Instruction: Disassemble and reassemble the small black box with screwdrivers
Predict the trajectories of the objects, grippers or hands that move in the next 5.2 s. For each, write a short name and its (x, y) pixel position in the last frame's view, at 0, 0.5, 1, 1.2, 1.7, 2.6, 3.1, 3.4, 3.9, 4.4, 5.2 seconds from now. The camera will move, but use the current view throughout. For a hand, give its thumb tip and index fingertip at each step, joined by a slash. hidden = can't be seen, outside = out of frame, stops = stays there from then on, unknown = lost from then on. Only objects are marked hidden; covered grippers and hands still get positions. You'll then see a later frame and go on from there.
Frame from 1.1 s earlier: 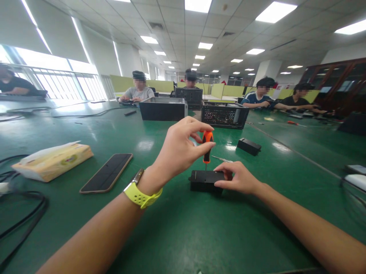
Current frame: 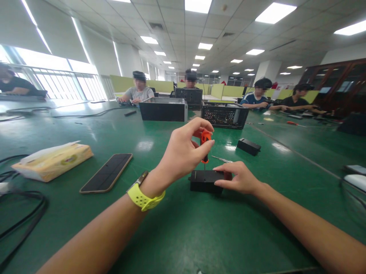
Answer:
left hand: (211, 142)/(213, 134) (205, 143)/(215, 138) (211, 144)/(208, 133) (210, 143)/(212, 135) (211, 145)/(214, 136) (213, 146)/(219, 141) (217, 144)/(212, 137) (217, 143)/(211, 136) (203, 140)/(211, 129) (213, 142)/(205, 142) (202, 143)/(205, 139)

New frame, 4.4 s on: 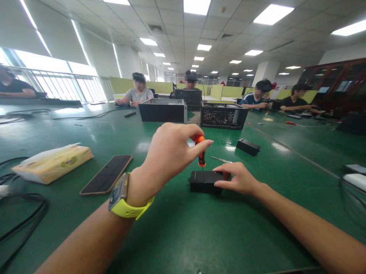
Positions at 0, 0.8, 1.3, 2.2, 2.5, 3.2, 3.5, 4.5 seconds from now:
left hand: (211, 143)/(203, 143) (200, 144)/(204, 140) (210, 146)/(191, 147) (201, 146)/(203, 142) (208, 143)/(189, 147) (201, 146)/(201, 143) (201, 146)/(203, 141) (200, 149)/(206, 143)

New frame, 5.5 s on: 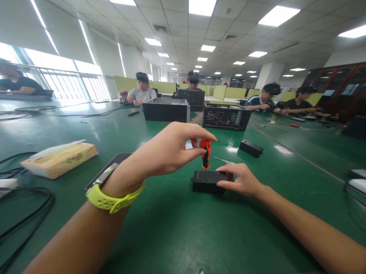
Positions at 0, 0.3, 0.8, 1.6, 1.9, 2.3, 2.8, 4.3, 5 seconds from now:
orange and black screwdriver: (206, 158) (202, 157) (204, 158) (203, 158) (202, 159) (199, 156) (201, 158) (197, 158) (201, 161)
left hand: (207, 150)/(216, 143) (209, 148)/(199, 147) (211, 153)/(203, 149) (212, 151)/(197, 149) (205, 152)/(206, 146) (210, 145)/(193, 147) (211, 150)/(196, 149) (214, 147)/(183, 152) (202, 156)/(200, 150)

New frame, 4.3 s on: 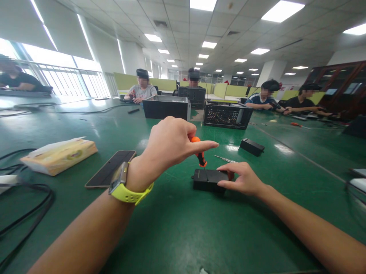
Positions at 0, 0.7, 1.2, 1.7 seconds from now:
left hand: (218, 144)/(186, 150) (206, 154)/(203, 148) (215, 147)/(185, 153) (206, 151)/(209, 146)

